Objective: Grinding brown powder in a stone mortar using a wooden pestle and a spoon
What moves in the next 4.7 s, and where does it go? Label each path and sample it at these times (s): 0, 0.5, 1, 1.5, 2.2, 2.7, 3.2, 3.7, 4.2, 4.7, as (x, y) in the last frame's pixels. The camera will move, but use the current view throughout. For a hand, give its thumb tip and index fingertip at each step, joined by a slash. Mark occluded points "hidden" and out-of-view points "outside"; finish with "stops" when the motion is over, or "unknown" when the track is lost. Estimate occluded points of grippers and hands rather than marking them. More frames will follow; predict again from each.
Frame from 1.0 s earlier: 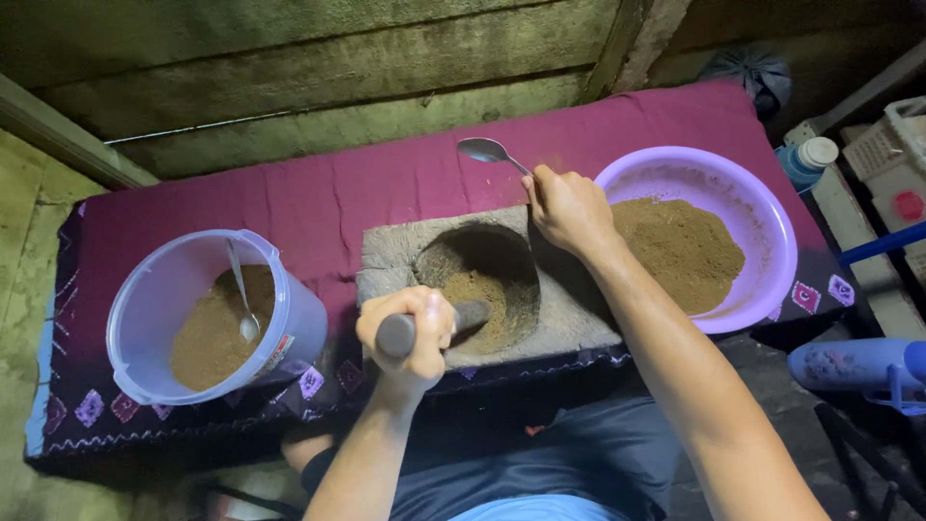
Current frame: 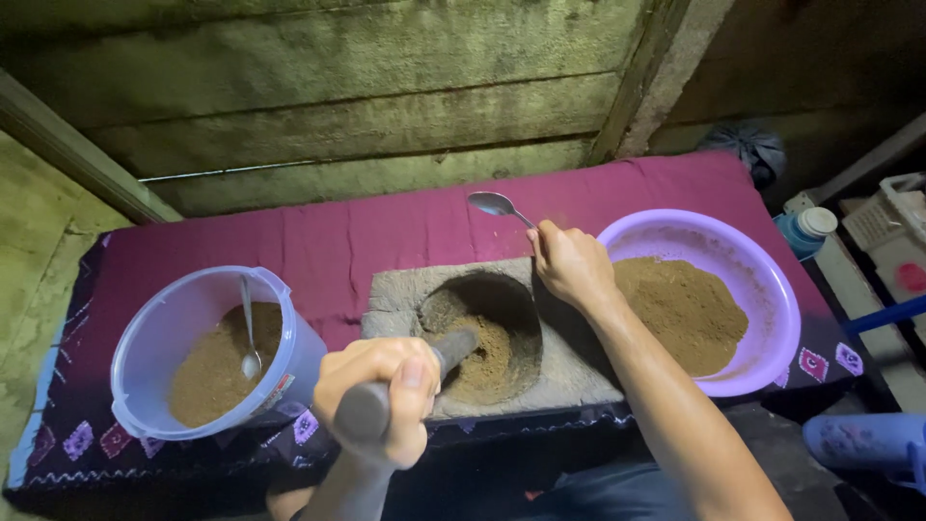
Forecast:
wooden pestle: (417, 378) (452, 368) (451, 354) (443, 356) (439, 364) (442, 378) (422, 370) (439, 372) (444, 359) (424, 369)
left hand: (420, 349)/(414, 402) (476, 351)/(463, 399) (459, 328)/(447, 375) (446, 342)/(440, 389) (455, 335)/(435, 375) (450, 375)/(434, 423) (422, 348)/(411, 398) (447, 358)/(432, 404) (454, 333)/(439, 383) (443, 343)/(424, 398)

